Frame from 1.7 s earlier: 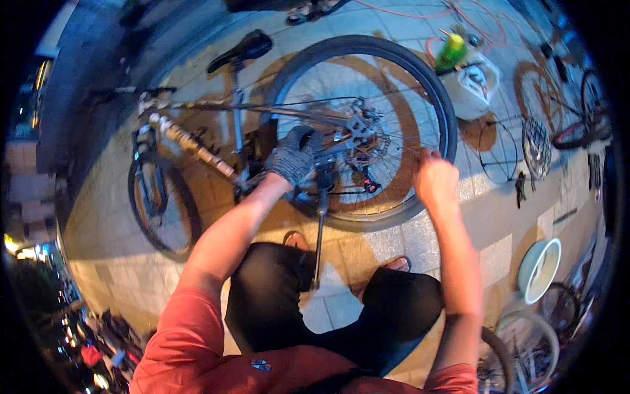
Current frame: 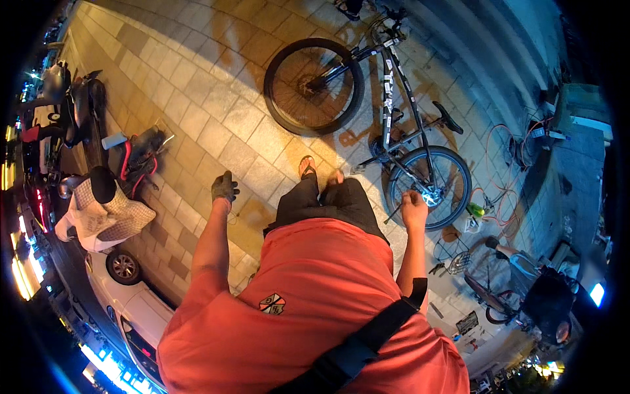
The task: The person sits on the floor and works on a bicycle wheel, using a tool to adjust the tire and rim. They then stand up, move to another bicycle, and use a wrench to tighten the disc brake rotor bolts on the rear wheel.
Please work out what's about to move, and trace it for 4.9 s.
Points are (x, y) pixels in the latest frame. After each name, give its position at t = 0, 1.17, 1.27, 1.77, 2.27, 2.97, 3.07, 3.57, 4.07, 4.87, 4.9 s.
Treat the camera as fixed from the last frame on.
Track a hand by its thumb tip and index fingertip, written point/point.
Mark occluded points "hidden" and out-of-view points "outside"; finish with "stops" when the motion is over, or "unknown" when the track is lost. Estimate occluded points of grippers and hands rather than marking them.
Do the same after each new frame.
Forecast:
left hand: (229, 172)/(232, 178) (333, 48)/(325, 56) (342, 52)/(335, 62) (407, 3)/(400, 2) outside outside outside unknown
right hand: (405, 193)/(406, 193) (409, 163)/(406, 164) (409, 167)/(406, 170) (480, 119)/(476, 126) (515, 99)/(512, 101) (548, 71)/(547, 75) (553, 68)/(552, 72) (563, 67)/(562, 70) unknown

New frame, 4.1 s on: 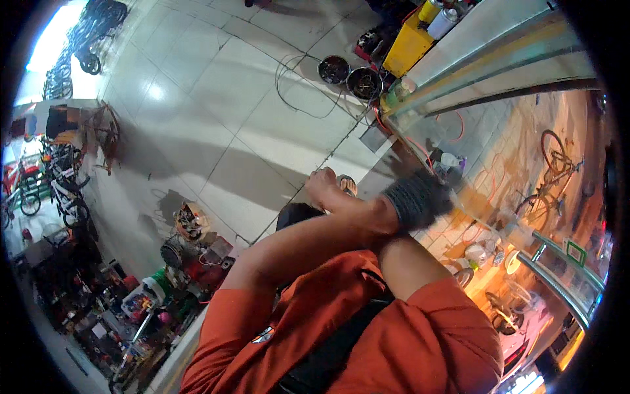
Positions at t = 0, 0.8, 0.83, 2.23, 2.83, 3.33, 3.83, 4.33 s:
left hand: (430, 200)/(430, 196) (221, 161)/(220, 160) (221, 154)/(220, 154) (174, 177)/(186, 176) (149, 176)/(148, 176) (128, 184)/(125, 187) (117, 198)/(119, 199) (95, 218)/(97, 218)
right hand: (321, 192)/(317, 187) (310, 175)/(321, 175) (312, 171)/(323, 172) (151, 131)/(157, 126) (131, 137)/(135, 136) (109, 146)/(114, 142) (110, 164)/(113, 160) (100, 211)/(105, 214)

